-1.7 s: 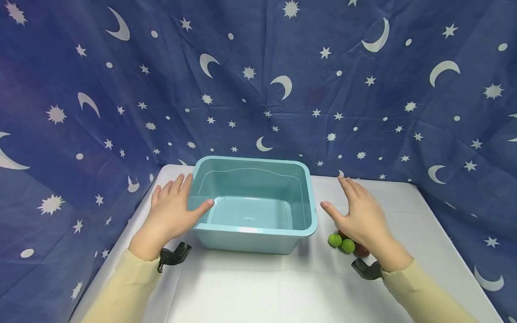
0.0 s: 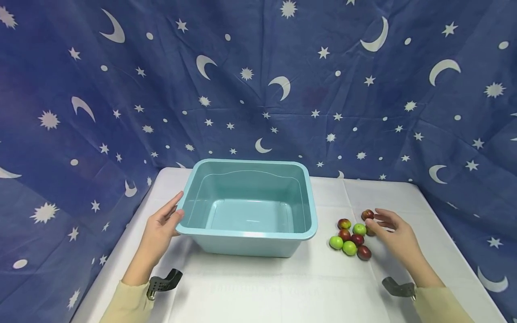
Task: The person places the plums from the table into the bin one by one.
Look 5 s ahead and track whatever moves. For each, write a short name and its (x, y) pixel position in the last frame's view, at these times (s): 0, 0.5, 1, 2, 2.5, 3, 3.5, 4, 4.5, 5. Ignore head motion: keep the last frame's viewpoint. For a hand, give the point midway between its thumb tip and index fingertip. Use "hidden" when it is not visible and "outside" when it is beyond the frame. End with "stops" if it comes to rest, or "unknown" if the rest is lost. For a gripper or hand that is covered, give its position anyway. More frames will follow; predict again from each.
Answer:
dark red plum: (371, 231) (371, 231) (371, 231) (372, 228) (372, 226) (378, 220) (363, 192) (339, 177) (308, 165) (281, 168)
right hand: (372, 215) (376, 224) (372, 226) (373, 227) (374, 227) (378, 220) (361, 193) (336, 178) (305, 167) (275, 170)

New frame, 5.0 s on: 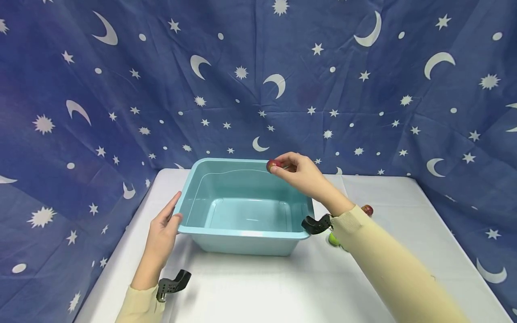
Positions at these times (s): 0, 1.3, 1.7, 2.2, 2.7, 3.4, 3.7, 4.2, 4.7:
dark red plum: (273, 166) (258, 187) (286, 221) stops
right hand: (272, 168) (260, 185) (267, 178) (304, 177) (337, 204) (363, 235) (363, 239) (361, 244) (361, 246)

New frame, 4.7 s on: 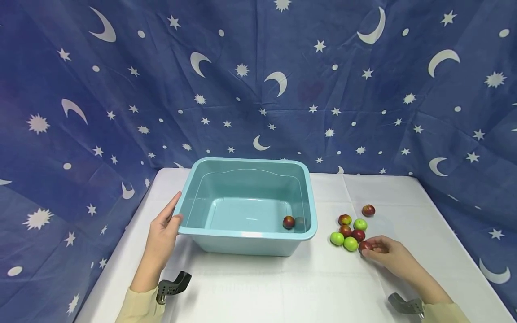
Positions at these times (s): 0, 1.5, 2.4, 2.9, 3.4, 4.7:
red plum with yellow patch: (365, 247) (331, 186) (281, 169) (272, 176) (266, 184) (263, 205)
right hand: (363, 246) (327, 187) (276, 170) (266, 177) (264, 187) (275, 180)

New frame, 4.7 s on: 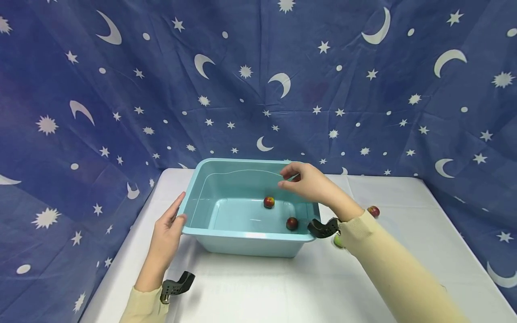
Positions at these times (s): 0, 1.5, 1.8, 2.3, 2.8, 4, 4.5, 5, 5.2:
green plum: (365, 226) (365, 226) (365, 226) (363, 226) (364, 226) (348, 183) (303, 161) (266, 170) (259, 181)
right hand: (278, 181) (363, 210) (365, 216) (364, 222) (364, 223) (345, 181) (299, 160) (262, 171) (256, 182)

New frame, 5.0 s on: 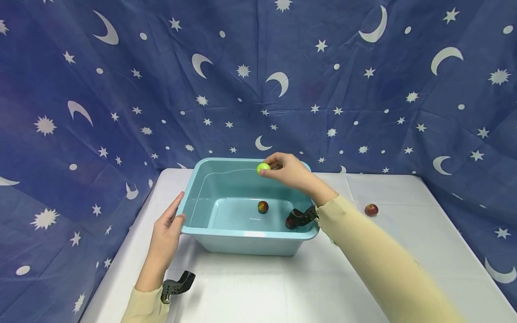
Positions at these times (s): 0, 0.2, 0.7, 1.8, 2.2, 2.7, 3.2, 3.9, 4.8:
green plum: (263, 169) (257, 180) (256, 189) (253, 203) (251, 209) stops
right hand: (260, 170) (255, 181) (256, 190) (271, 174) (297, 170) (326, 185) (347, 208) (364, 227) (362, 235)

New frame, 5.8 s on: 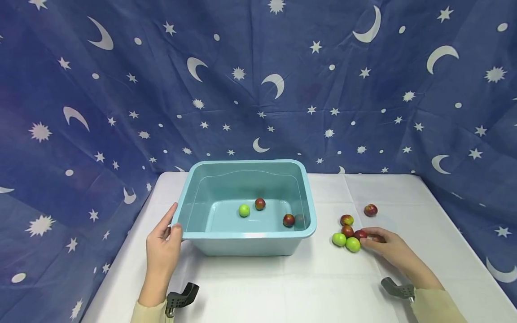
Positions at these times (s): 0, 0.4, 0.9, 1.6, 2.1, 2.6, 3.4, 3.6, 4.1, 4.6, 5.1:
dark red plum: (360, 235) (361, 235) (364, 232) (351, 181) (314, 155) (279, 152) (259, 185) (260, 190) (257, 198) (251, 204) (251, 204)
right hand: (359, 236) (360, 234) (364, 230) (352, 180) (313, 155) (279, 151) (258, 187) (259, 192) (259, 188) (275, 168) (312, 179)

